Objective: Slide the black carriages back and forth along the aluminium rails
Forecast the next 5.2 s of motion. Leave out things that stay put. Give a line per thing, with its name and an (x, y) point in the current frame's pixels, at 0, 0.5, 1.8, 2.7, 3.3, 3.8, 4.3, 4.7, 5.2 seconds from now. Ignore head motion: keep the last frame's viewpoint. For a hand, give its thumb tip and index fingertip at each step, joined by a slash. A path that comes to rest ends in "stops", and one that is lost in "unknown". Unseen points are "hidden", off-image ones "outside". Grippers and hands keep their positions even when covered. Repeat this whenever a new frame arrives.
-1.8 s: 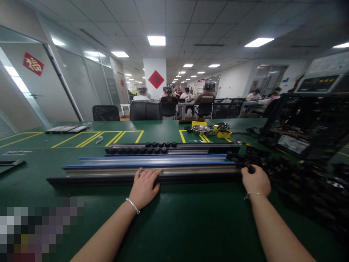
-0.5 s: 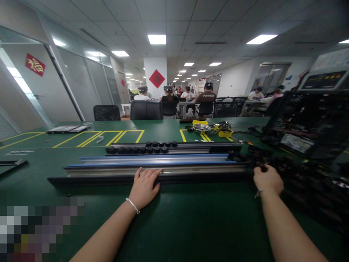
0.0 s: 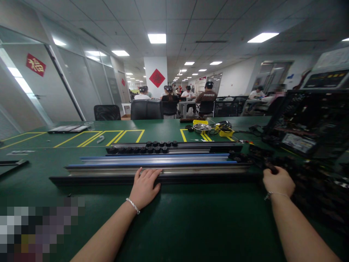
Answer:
black carriage: (273, 170) (282, 167) hidden hidden hidden hidden hidden hidden hidden
black aluminium rail with carriages: (168, 152) (168, 152) (168, 152) (168, 150) (164, 140) (157, 147) (151, 167) (147, 179) (143, 177)
black carriage: (165, 150) (165, 150) (165, 150) (165, 150) (169, 134) (168, 141) (163, 159) (150, 172) (144, 171)
black carriage: (158, 150) (158, 150) (158, 150) (158, 150) (160, 132) (157, 139) (151, 158) (138, 173) hidden
left hand: (158, 183)/(163, 171) (158, 183)/(163, 171) (158, 183)/(161, 173) (158, 183)/(161, 177) (158, 179)/(162, 174) (162, 170)/(165, 167) (165, 181)/(165, 173) (158, 194)/(160, 192) (144, 180)/(139, 167)
right hand: (266, 168)/(271, 168) (278, 168)/(288, 165) (191, 154)/(191, 155) (182, 155)/(183, 154) (188, 145)/(191, 146) (192, 152)/(195, 153) (188, 172)/(190, 172) (177, 181)/(179, 182) (168, 180)/(171, 180)

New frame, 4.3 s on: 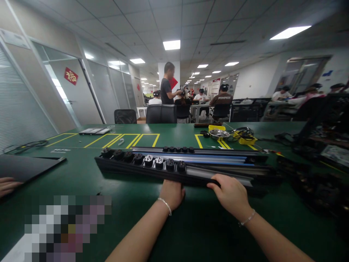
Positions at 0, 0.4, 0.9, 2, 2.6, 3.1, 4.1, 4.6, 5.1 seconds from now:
black aluminium rail with carriages: (172, 174) (169, 187) (163, 184) (162, 186) stops
black carriage: (182, 167) (169, 179) (162, 177) (164, 176) (169, 177) (171, 177) (176, 178) (177, 178) (179, 179)
black carriage: (170, 164) (158, 179) hidden hidden hidden hidden hidden hidden (154, 178)
left hand: (184, 189)/(183, 180) (180, 203)/(182, 201) (164, 186)/(160, 173) (165, 186)/(160, 175) (169, 190)/(165, 176) (172, 190)/(168, 177) (175, 193)/(172, 178) (175, 193)/(173, 179) (180, 186)/(175, 179)
right hand: (209, 183)/(211, 183) (197, 191)/(199, 191) (187, 189)/(190, 189) (219, 192)/(223, 178) (218, 192)/(220, 180) (218, 192)/(219, 181) (219, 192)/(219, 187) stops

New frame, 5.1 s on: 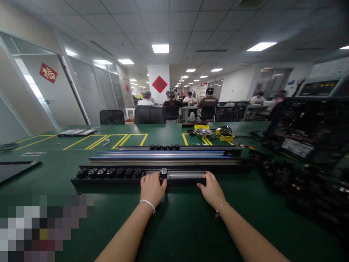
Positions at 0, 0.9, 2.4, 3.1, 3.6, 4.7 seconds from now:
black carriage: (164, 172) (168, 173) (173, 171) (178, 171) (181, 172) (183, 171)
left hand: (164, 178)/(161, 173) (166, 180)/(165, 174) (166, 179)/(169, 177) (167, 179)/(169, 178) stops
right hand: (200, 182)/(202, 179) (197, 181)/(194, 173) (173, 174)/(174, 167) (177, 173)/(179, 167) (180, 173)/(182, 167) (182, 174)/(183, 168)

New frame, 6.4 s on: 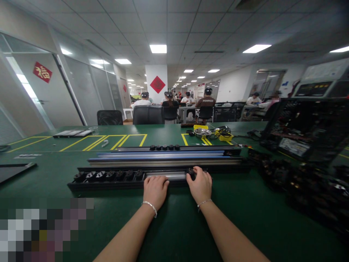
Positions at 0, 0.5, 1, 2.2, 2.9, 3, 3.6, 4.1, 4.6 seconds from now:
black carriage: (192, 172) (195, 173) (199, 172) (206, 171) (212, 171) (213, 171) (272, 183) hidden hidden
left hand: (167, 181)/(168, 181) (167, 181)/(168, 182) (167, 181)/(168, 181) (167, 181)/(168, 181) (167, 181)/(168, 181) (167, 181)/(168, 181) (166, 181)/(166, 177) (154, 175)/(150, 165) (144, 175)/(140, 167)
right hand: (190, 174)/(193, 169) (193, 174)/(196, 170) (197, 174)/(200, 170) (204, 173)/(207, 169) (209, 172)/(213, 168) (210, 171)/(215, 168) (263, 182)/(269, 180) (216, 175)/(214, 163) (199, 183)/(198, 180)

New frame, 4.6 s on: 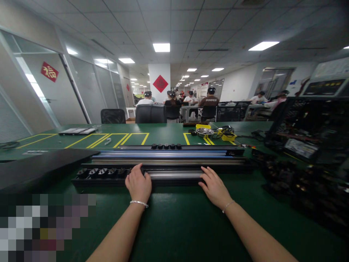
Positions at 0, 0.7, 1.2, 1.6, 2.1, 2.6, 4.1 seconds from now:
black carriage: (143, 172) (145, 172) (148, 172) (148, 171) (149, 171) (149, 171) (153, 171)
left hand: (145, 173)/(141, 164) (144, 172)/(145, 164) (146, 173)/(148, 165) (149, 173)/(147, 165) (148, 174)/(145, 165) (149, 174)/(147, 165) (154, 174)/(151, 167)

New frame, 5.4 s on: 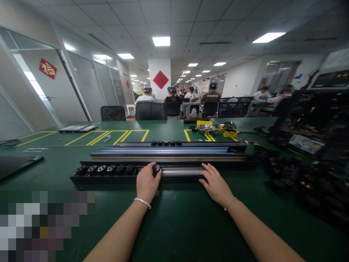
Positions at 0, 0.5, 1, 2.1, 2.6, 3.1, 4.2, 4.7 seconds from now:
black carriage: (156, 169) (157, 169) (159, 169) (164, 169) (166, 169) (168, 169) (174, 170) (177, 170)
left hand: (159, 171)/(154, 164) (160, 171)/(154, 168) (161, 171)/(156, 169) (163, 172)/(160, 170) (163, 172)/(161, 170) (165, 173)/(165, 171) (170, 176)/(171, 173) (172, 178)/(174, 173)
right hand: (201, 179)/(200, 177) (201, 179)/(200, 176) (201, 179)/(200, 176) (201, 179)/(200, 176) (201, 179)/(200, 176) (201, 179)/(200, 176) (189, 181)/(181, 172) (189, 182)/(180, 172)

